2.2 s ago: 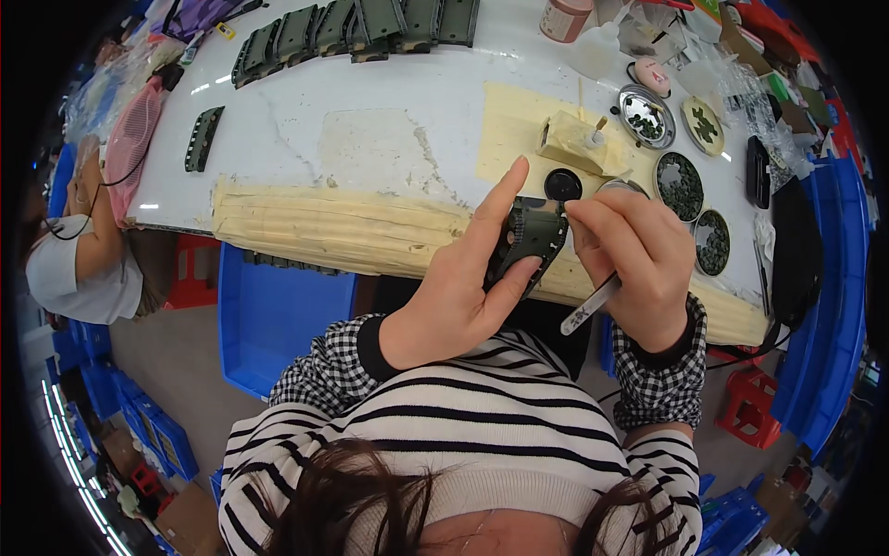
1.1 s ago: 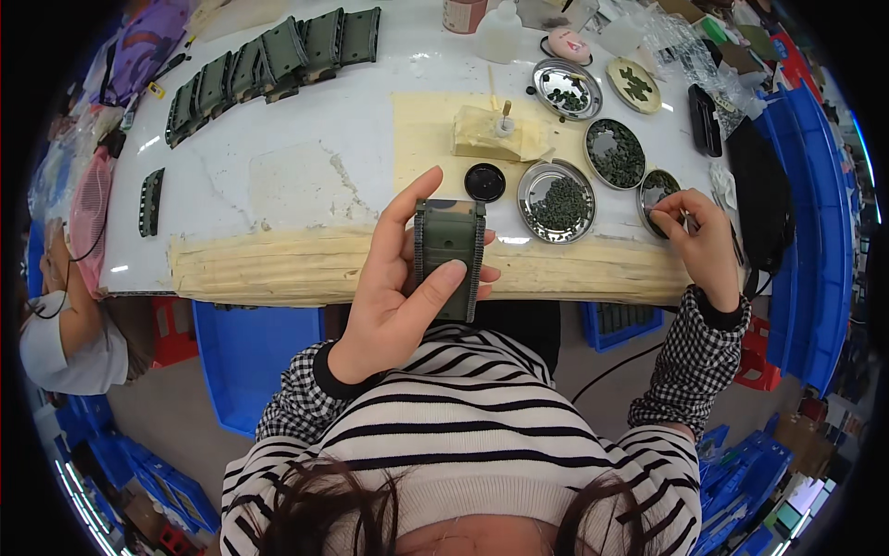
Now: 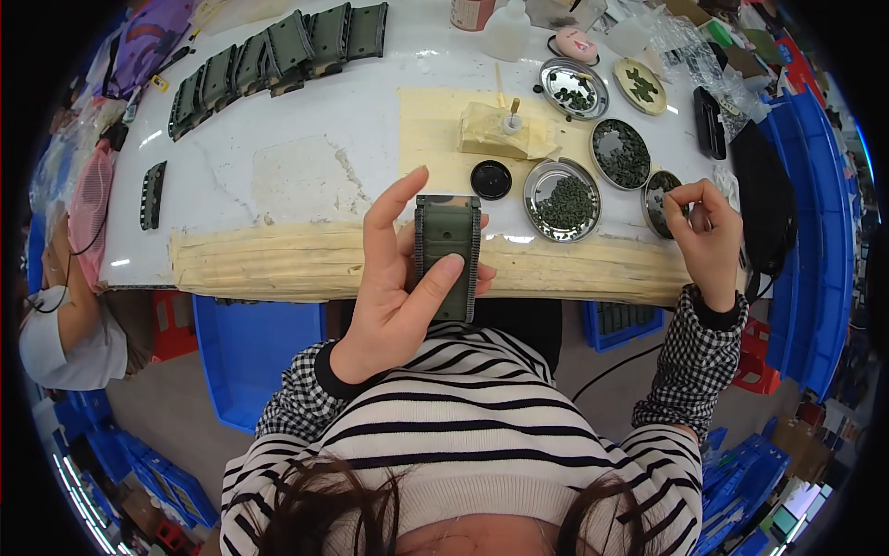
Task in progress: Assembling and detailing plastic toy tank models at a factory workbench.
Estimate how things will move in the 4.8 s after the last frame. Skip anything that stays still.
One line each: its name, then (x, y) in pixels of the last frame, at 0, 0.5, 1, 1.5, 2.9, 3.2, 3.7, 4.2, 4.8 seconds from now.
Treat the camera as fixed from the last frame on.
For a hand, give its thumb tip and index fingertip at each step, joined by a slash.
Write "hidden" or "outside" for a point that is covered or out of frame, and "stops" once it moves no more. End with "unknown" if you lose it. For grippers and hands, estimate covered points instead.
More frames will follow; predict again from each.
green camouflage toy tank hull: (447, 256) (434, 248) (432, 249) (448, 257) (448, 260) (440, 239) (423, 236) (439, 258) (436, 241)
metal tweezers: (696, 218) (560, 262) (539, 317) (499, 332) (518, 318) (534, 244) (551, 144) (606, 191) (626, 165)
thin glue applicator with wooden handle: (514, 108) (514, 108) (514, 108) (514, 108) (514, 108) (514, 108) (517, 107) (498, 159) (539, 111)
left hand: (454, 261)/(423, 171) (449, 236)/(469, 242) (434, 230)/(451, 246) (445, 241)/(460, 250) (461, 276)/(447, 178) (448, 253)/(428, 165) (404, 184)/(456, 169) (415, 202)/(478, 192) (391, 186)/(460, 167)
right hand: (673, 205)/(676, 198) (475, 251)/(470, 227) (472, 256)/(453, 229) (490, 266)/(478, 247) (466, 240)/(464, 212) (521, 206)/(538, 161) (520, 111)/(520, 96) (529, 140)/(510, 142) (570, 103)/(568, 101)

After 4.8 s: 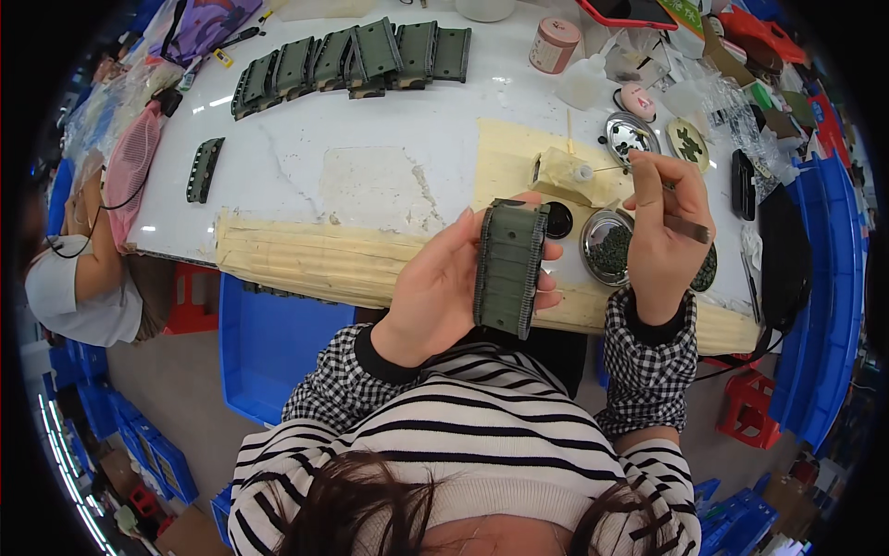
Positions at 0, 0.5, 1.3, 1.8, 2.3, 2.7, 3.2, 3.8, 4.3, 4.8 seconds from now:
green camouflage toy tank hull: (510, 268) (505, 266) (519, 259) (474, 253) (300, 175) (230, 164) (233, 168) stops
green camouflage toy tank hull: (376, 49) (376, 49) (376, 49) (376, 49) (376, 49) (376, 49) (372, 43) (495, 264) (507, 273) (412, 226)
metal tweezers: (678, 225) (667, 261) (654, 213) (664, 247) (672, 280) (678, 290) (703, 327) (670, 278) (664, 275) (662, 267)
thin glue applicator with wooden handle: (614, 167) (595, 215) (601, 166) (585, 161) stops
left hand: (478, 211)/(534, 203) (527, 287)/(530, 210) (493, 252)/(528, 228) (440, 213)/(493, 203) (321, 178)/(285, 154) (246, 157)/(218, 156) (400, 30)/outside (517, 292)/(501, 221) (527, 286)/(526, 221) (407, 246)/(380, 212)
right hand: (640, 165)/(637, 162) (621, 204)/(602, 198) (622, 160)/(625, 154) (620, 186)/(630, 152) (638, 232)/(633, 223) (649, 246)/(645, 240) (755, 340)/(679, 261) (636, 260)/(639, 238) (627, 258)/(632, 239) (621, 251)/(623, 240)

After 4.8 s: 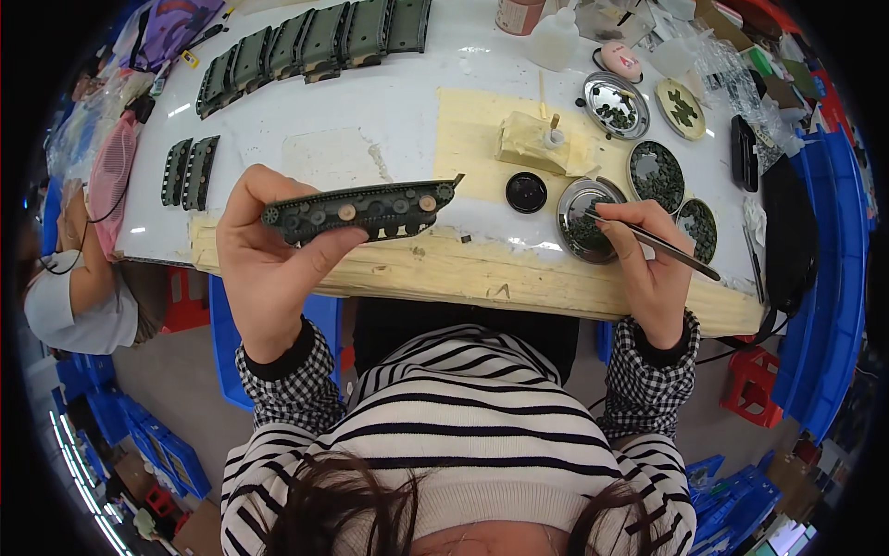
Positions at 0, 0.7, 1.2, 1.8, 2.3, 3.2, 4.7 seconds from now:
green camouflage toy tank hull: (361, 211) (465, 246) (503, 283) (497, 262) (492, 259) (485, 255) (432, 225)
metal tweezers: (653, 243) (655, 240) (605, 236) (558, 340) (553, 335) (632, 295) (588, 274)
left hand: (353, 235)/(319, 202) (462, 213)/(480, 180) (494, 226)/(508, 265) (484, 224)/(511, 246) (482, 221)/(508, 246) (477, 226)/(500, 200) (424, 206)/(437, 183)
right hand: (606, 225)/(608, 213) (629, 219)/(603, 210) (589, 219)/(542, 233) (500, 332)/(503, 270) (496, 322)/(497, 265) (558, 258)/(550, 233) (544, 258)/(517, 242)

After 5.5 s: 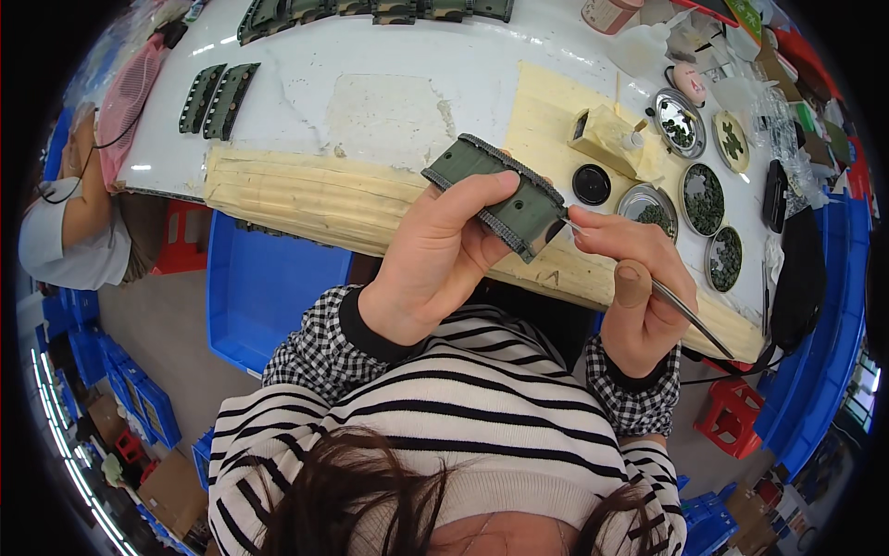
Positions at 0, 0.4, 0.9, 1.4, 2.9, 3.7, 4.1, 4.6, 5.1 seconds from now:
green camouflage toy tank hull: (496, 196) (497, 200) (505, 205) (509, 207) hidden (485, 114) (487, 97) (528, 164) (534, 166)
metal tweezers: (653, 285) (644, 302) (637, 333) (637, 334) (623, 336) (685, 328) (675, 335) (633, 327) (635, 325)
right hand: (605, 254)/(587, 233) (598, 267)/(590, 245) (589, 306)/(593, 265) (586, 306)/(596, 264) (592, 294)/(595, 250) (690, 341)/(650, 263) (650, 332)/(637, 267) (568, 308)/(594, 247) (568, 300)/(595, 243)

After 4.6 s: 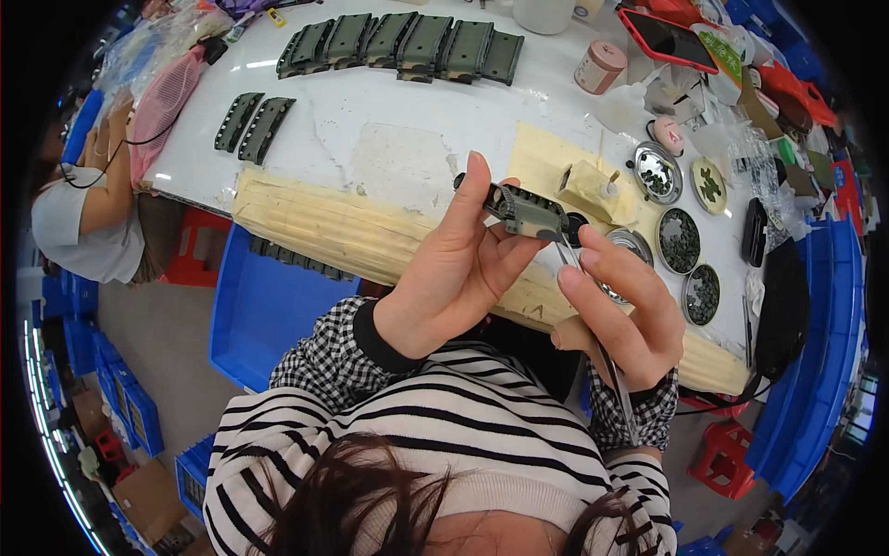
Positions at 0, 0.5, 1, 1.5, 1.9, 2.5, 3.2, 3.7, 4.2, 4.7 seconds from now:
green camouflage toy tank hull: (517, 210) (521, 212) (522, 214) (516, 212) (517, 216) (512, 219) (502, 232) (537, 273) (550, 301) (545, 285)
metal tweezers: (600, 341) (602, 340) (606, 345) (632, 330) (627, 335) (622, 336) (661, 293) (677, 297) (647, 299) (587, 374)
left hand: (464, 157)/(526, 185) (471, 162)/(533, 187) (462, 167)/(528, 192) (441, 172)/(506, 142) (448, 180)/(505, 144) (457, 193)/(502, 145) (513, 238)/(512, 188) (535, 242)/(547, 265) (546, 252)/(548, 292) (538, 246)/(548, 281)
right hand: (545, 327)/(564, 274) (545, 322)/(566, 271) (553, 324)/(570, 271) (600, 313)/(594, 262) (589, 313)/(586, 268) (597, 308)/(584, 267) (626, 273)/(628, 268) (654, 278)/(630, 273) (614, 289)/(592, 275) (537, 343)/(560, 300)

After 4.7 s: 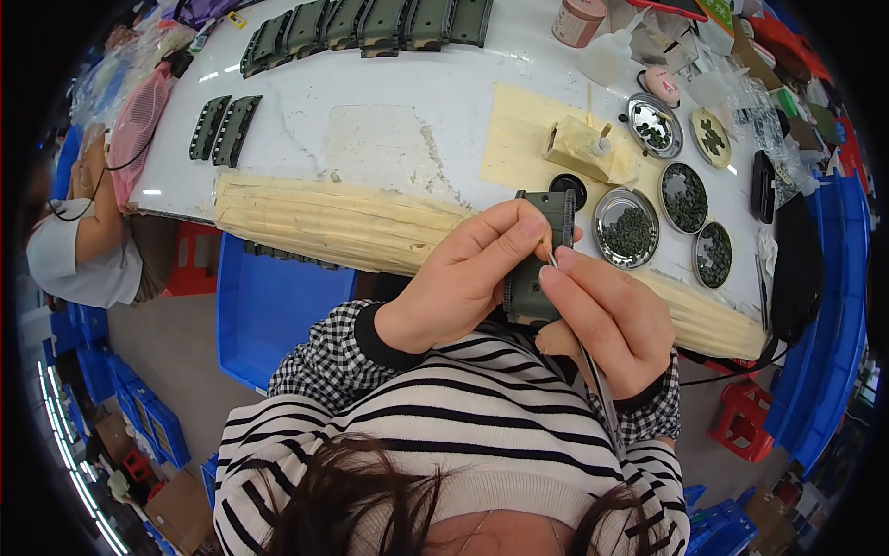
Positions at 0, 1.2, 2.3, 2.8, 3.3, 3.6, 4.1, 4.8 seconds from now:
green camouflage toy tank hull: (539, 257) (487, 197) (489, 194) (491, 195) (499, 195) (502, 171) (497, 157) (563, 288)
metal tweezers: (590, 354) (643, 228) (627, 295) (613, 316) (609, 333) (669, 326) (650, 329) (664, 311)
left hand: (527, 215)/(542, 252) (451, 183)/(456, 127) (457, 180)/(460, 132) (457, 182)/(460, 133) (460, 182)/(466, 126) (430, 145)/(489, 150) (437, 134)/(503, 146) (506, 287)/(561, 221)
right hand: (533, 323)/(555, 274) (595, 198)/(589, 193) (584, 268)/(560, 250) (560, 284)/(552, 256) (557, 311)/(556, 265) (693, 351)/(623, 269) (658, 339)/(601, 270) (553, 335)/(648, 284)

